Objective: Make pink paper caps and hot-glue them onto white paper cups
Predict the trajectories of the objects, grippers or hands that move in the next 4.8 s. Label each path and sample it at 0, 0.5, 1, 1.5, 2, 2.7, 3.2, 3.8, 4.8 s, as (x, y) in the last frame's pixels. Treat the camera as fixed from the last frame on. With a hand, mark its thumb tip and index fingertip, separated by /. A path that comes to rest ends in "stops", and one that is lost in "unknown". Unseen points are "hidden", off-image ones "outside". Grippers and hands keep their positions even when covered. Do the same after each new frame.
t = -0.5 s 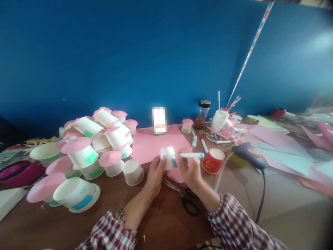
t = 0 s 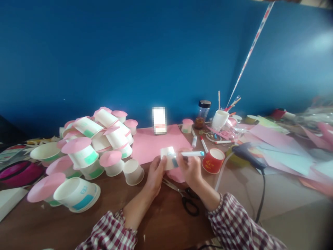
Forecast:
white marker with blue end: (192, 154) (191, 154) (189, 155) (193, 151) (190, 157) (186, 158) (189, 156) stops

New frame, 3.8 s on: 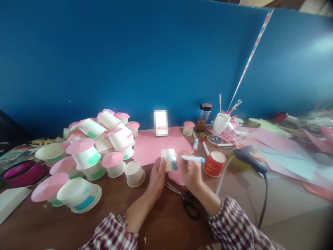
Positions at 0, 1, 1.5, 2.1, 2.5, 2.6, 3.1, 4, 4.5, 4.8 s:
white paper cup with blue drawing: (169, 159) (169, 159) (168, 159) (166, 177) (42, 194) (44, 194) (72, 190) (74, 196) (76, 190) (84, 185)
white paper cup with blue drawing: (80, 194) (80, 194) (80, 194) (80, 194) (80, 194) (80, 194) (80, 194) (80, 194) (80, 194) (93, 201)
left hand: (165, 158)/(169, 159) (165, 159)/(169, 160) (160, 155)/(171, 155) (153, 176)/(163, 171) (51, 198)/(27, 194) unknown
right hand: (180, 156)/(175, 157) (177, 158)/(174, 159) (186, 151)/(184, 147) (188, 151)/(186, 147) unknown

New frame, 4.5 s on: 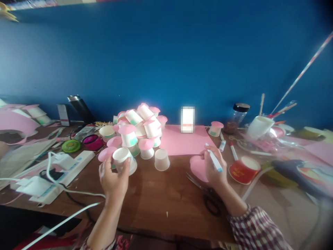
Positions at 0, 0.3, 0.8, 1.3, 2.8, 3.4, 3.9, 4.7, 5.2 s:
white marker with blue end: (214, 160) (214, 160) (219, 161) (213, 160) (225, 149) (213, 156) (215, 156) (212, 161) (211, 161)
white paper cup with blue drawing: (123, 159) (129, 157) (149, 156) (166, 172) (186, 152) (184, 151) (185, 152) stops
white paper cup with blue drawing: (131, 168) (135, 170) (136, 161) stops
left hand: (130, 158)/(115, 151) (131, 157)/(119, 150) (136, 154)/(138, 143) (153, 161)/(163, 153) (180, 143)/(187, 148) (175, 143)/(189, 150) (177, 144)/(188, 149) (180, 145)/(188, 149) (181, 144)/(189, 149)
right hand: (206, 152)/(204, 148) (206, 152)/(204, 149) (209, 153)/(205, 149) (204, 154)/(200, 147) (216, 143)/(212, 145) (205, 153)/(202, 157) (205, 153)/(202, 157) (200, 159)/(198, 162) (199, 159)/(197, 161)

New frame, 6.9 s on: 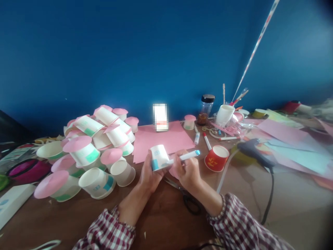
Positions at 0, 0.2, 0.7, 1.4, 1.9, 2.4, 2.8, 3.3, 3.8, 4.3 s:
white marker with blue end: (185, 157) (185, 156) (186, 155) (187, 154) (195, 150) (191, 151) (187, 154) stops
white paper cup with blue drawing: (160, 158) (159, 157) (159, 158) (159, 158) (160, 158) (157, 164) (73, 176) (93, 183) stops
plain white paper cup: (123, 173) (123, 173) (123, 173) (123, 173) (123, 173) (123, 173) (123, 173) (123, 173) (126, 172) (139, 163)
left hand: (153, 150)/(163, 152) (151, 150)/(163, 152) (152, 151)/(163, 152) (153, 151)/(163, 152) (153, 151)/(163, 151) (145, 159)/(151, 155) (68, 177)/(58, 172) (95, 183)/(67, 173) (123, 174)/(119, 167) (125, 169)/(120, 154)
right hand: (175, 157)/(174, 160) (175, 157)/(174, 160) (177, 156)/(175, 160) (178, 154)/(177, 160) (187, 148)/(184, 152) (183, 149)/(179, 146) (178, 151)/(175, 149) stops

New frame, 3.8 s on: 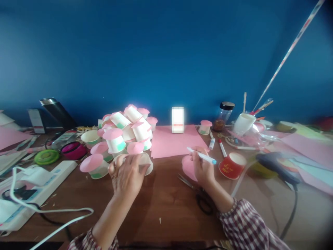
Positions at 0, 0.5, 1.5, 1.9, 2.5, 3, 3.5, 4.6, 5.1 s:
plain white paper cup: (146, 164) (161, 157) (175, 152) (177, 152) (176, 148) (180, 152) stops
left hand: (146, 164)/(142, 157) (154, 158)/(147, 146) (172, 141)/(171, 144) (169, 143)/(177, 145) (171, 145)/(180, 145) (173, 146)/(183, 147) stops

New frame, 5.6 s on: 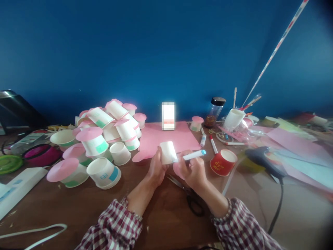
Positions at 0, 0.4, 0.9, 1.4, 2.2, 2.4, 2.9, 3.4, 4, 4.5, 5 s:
white marker with blue end: (191, 156) (196, 154) (195, 155) (197, 153) (198, 153) (197, 153) (199, 152) (197, 159) (193, 157) stops
right hand: (180, 157)/(179, 160) (185, 154)/(182, 154) (183, 155)/(181, 155) (185, 153)/(183, 154) (186, 154)/(184, 154) (185, 154)/(183, 157) (188, 153)/(186, 154) (185, 155)/(184, 150) (182, 156)/(179, 156) stops

